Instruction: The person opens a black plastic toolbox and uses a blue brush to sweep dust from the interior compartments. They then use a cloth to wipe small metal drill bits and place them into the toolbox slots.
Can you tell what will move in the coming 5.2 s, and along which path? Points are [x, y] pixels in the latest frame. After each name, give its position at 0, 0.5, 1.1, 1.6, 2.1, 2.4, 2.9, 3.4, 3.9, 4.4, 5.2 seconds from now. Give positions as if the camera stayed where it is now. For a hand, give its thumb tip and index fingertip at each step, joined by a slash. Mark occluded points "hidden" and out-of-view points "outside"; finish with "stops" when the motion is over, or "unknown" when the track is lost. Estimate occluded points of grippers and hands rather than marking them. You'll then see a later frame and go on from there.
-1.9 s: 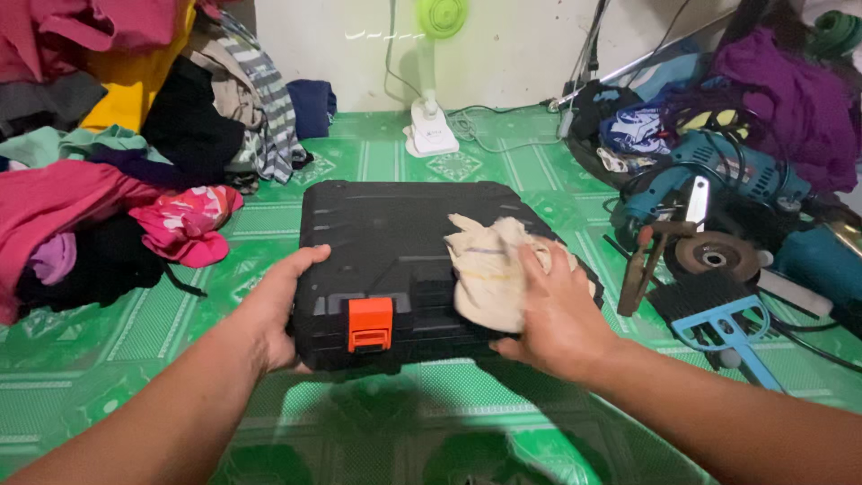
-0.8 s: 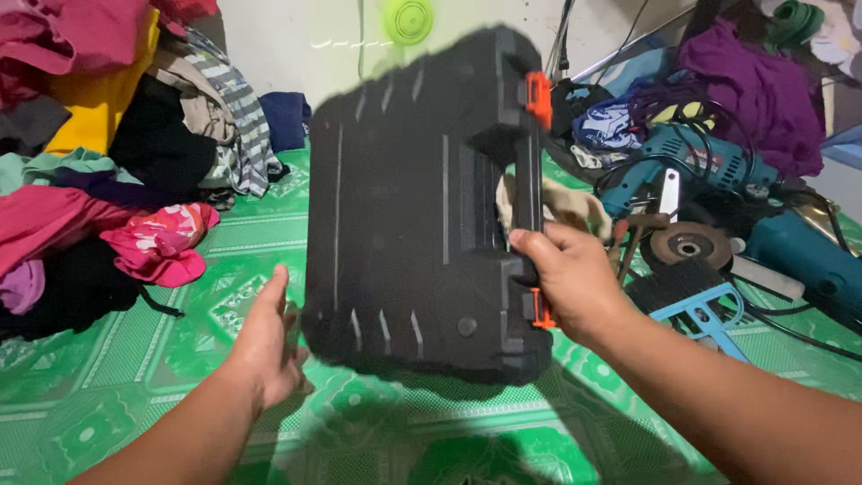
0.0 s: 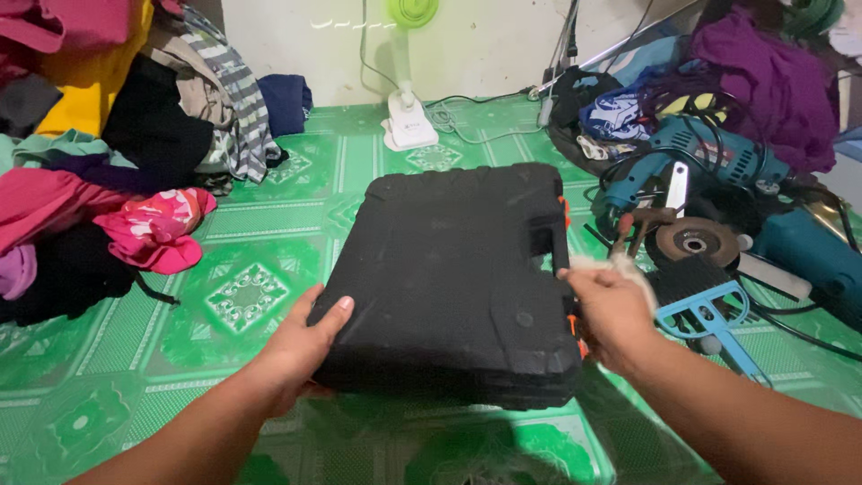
black plastic toolbox with orange latches: [451, 280] [462, 288] [464, 283] [462, 283] [466, 282] [462, 279] [463, 274] [468, 270] [470, 268] [470, 260] [468, 268]
beige cloth: [620, 280] [506, 284] [611, 294] [649, 389] stops
left hand: [350, 303]/[317, 288] [373, 312]/[338, 295] [444, 395]/[414, 276] [444, 391]/[421, 295] [444, 394]/[418, 279] [441, 382]/[406, 286] [425, 379]/[392, 289] [419, 372]/[391, 282] [430, 369]/[396, 280] [440, 364]/[401, 276] [434, 388]/[407, 294]
right hand: [563, 275]/[569, 282] [536, 325]/[494, 298] [622, 302]/[627, 263] [588, 298]/[559, 327] [586, 274]/[560, 294] [572, 275]/[553, 292] [574, 272]/[562, 280] [574, 282]/[554, 282] [567, 274]/[550, 285] [584, 266]/[575, 244] [586, 315]/[568, 323]

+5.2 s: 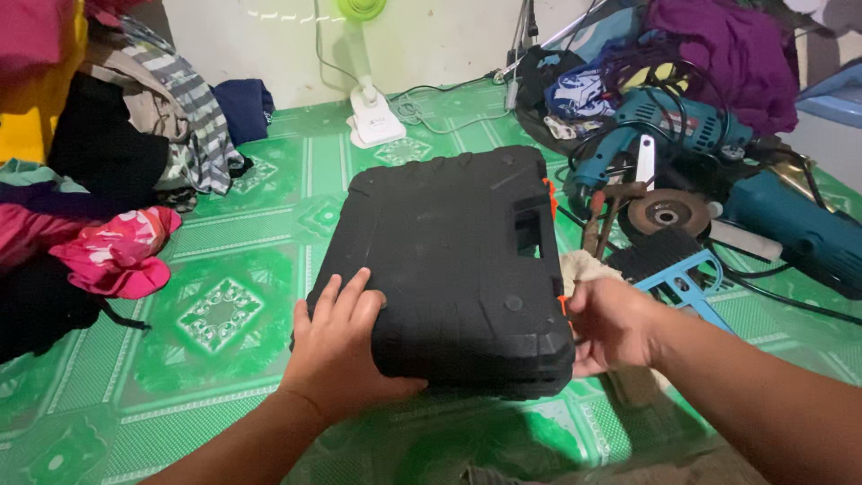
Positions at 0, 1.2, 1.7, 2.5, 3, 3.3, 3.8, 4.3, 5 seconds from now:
black plastic toolbox with orange latches: [442, 267] [442, 274] [422, 278] [415, 267] [418, 243] [417, 247] [418, 228] [424, 230] [429, 245]
left hand: [414, 393]/[381, 298] [414, 385]/[399, 314] [347, 383]/[361, 299] [336, 349]/[342, 280] [360, 334]/[341, 249] [362, 336]/[347, 265] [366, 324]/[341, 263] [375, 330]/[360, 253] [381, 340]/[370, 270]
right hand: [569, 304]/[552, 313] [590, 258]/[578, 269] [570, 254]/[559, 261] [559, 229]/[551, 230] [537, 257]/[531, 262] [519, 270]/[505, 295] [526, 267]/[522, 279] [525, 265]/[528, 290] [538, 296]/[529, 304]

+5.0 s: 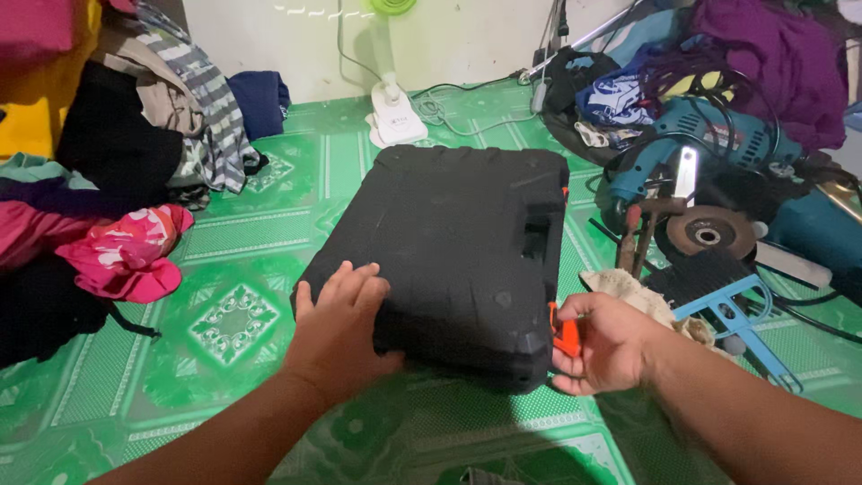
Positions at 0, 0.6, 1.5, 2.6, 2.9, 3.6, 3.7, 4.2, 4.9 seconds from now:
black plastic toolbox with orange latches: [447, 261] [443, 255] [417, 264] [415, 261] [419, 262] [442, 278] [446, 277] [454, 282] [418, 296]
left hand: [395, 363]/[386, 287] [409, 366]/[390, 262] [504, 372]/[501, 318] [426, 363]/[431, 334] [431, 354]/[399, 344] [453, 229]/[412, 233] [450, 211]/[410, 220] [450, 195]/[423, 209] [386, 157]/[366, 172]
right hand: [561, 319]/[551, 326] [573, 275]/[558, 268] [528, 321]/[518, 326] [566, 270]/[559, 279] [571, 252]/[565, 257] [549, 278]/[540, 261] [553, 290]/[554, 279] [540, 324]/[553, 318] [549, 361]/[554, 373]

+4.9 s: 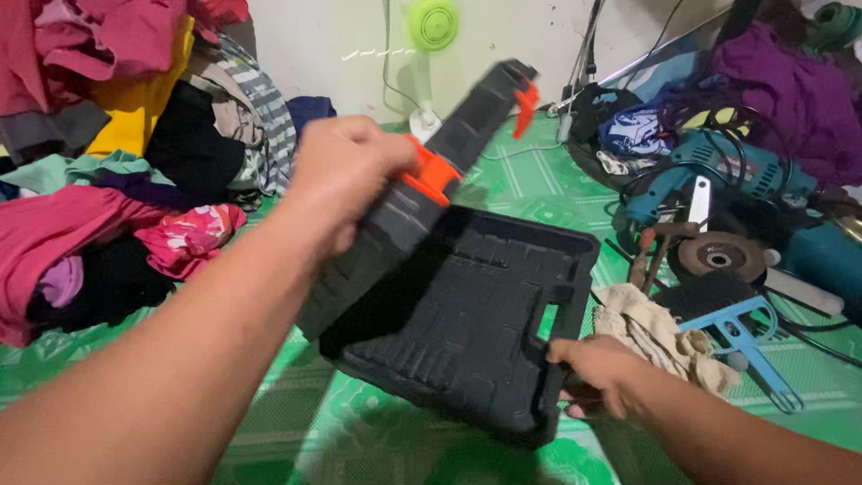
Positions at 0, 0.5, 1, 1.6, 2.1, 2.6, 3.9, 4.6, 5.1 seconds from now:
black plastic toolbox with orange latches: [431, 283] [407, 287] [368, 302] [389, 308] [410, 310] [412, 305] [416, 291] [387, 276] [421, 285]
left hand: [408, 161]/[392, 172] [284, 129]/[293, 124] [147, 159]/[163, 144] [148, 290]/[148, 298] [194, 320]/[184, 337] [216, 356]/[195, 367] [218, 352]/[209, 319] [250, 411]/[239, 377] outside/[361, 436]
right hand: [550, 356]/[555, 370] [579, 356]/[584, 368] [589, 366]/[598, 375] [637, 345]/[650, 346] [657, 360]/[667, 365] [681, 339]/[685, 346] [529, 375]/[535, 365] [517, 389]/[513, 389] [521, 414]/[522, 412]

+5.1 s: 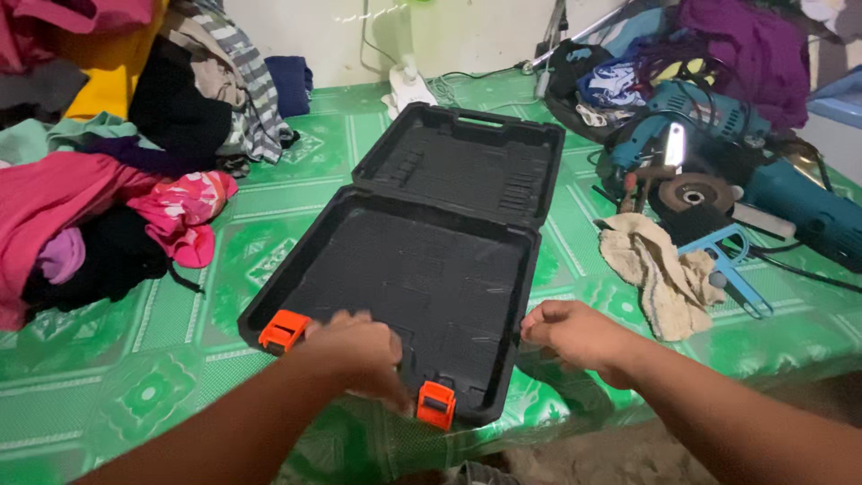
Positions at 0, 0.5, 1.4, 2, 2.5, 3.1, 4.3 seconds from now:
black plastic toolbox with orange latches: [434, 229] [439, 235] [408, 244] [408, 238] [393, 248] [388, 246] [419, 252]
left hand: [398, 416]/[384, 368] [380, 404]/[362, 336] [442, 368]/[434, 301] [355, 383]/[341, 321] [394, 401]/[363, 352] [481, 375]/[433, 359] [426, 317]/[417, 287]
right hand: [528, 337]/[527, 337] [526, 345]/[531, 347] [586, 320]/[595, 305] [583, 324]/[601, 308] [583, 327]/[605, 284] [560, 322]/[576, 323] [642, 266]/[647, 258]

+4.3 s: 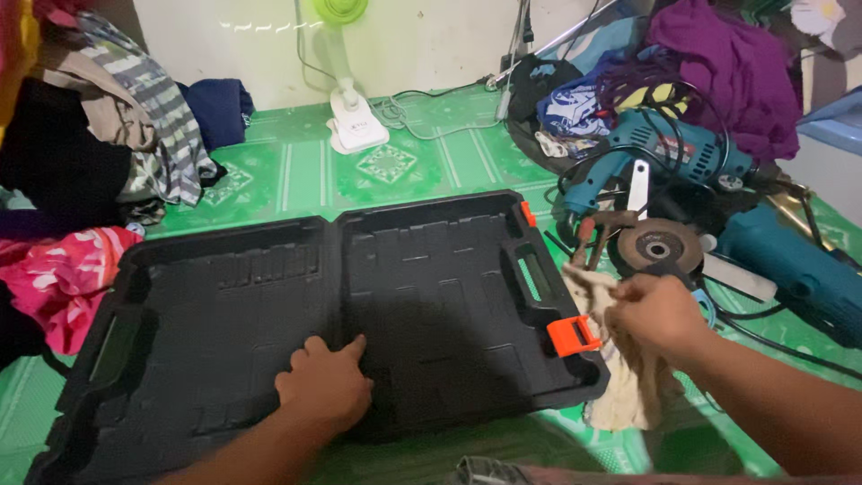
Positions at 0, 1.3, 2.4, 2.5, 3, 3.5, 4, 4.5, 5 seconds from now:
beige cloth: [622, 353] [612, 273] stops
blue brush with black bristles: [690, 296] [662, 283] [520, 209] [501, 219] [458, 263] [452, 230] [457, 231] [447, 236] [409, 250]
left hand: [362, 386]/[357, 345] [353, 365]/[317, 313] [370, 400]/[332, 314] [357, 432]/[337, 329] [340, 451]/[324, 359] [360, 413]/[335, 310] [360, 388]/[337, 305] [360, 389]/[330, 319] [363, 387]/[329, 317]
right hand: [615, 309]/[621, 297] [664, 295]/[670, 291] [580, 263]/[560, 220] [555, 267]/[532, 224] [498, 276]/[491, 257] [491, 254]/[482, 232] [473, 251]/[480, 243] [463, 255]/[469, 249] [442, 260]/[445, 252]

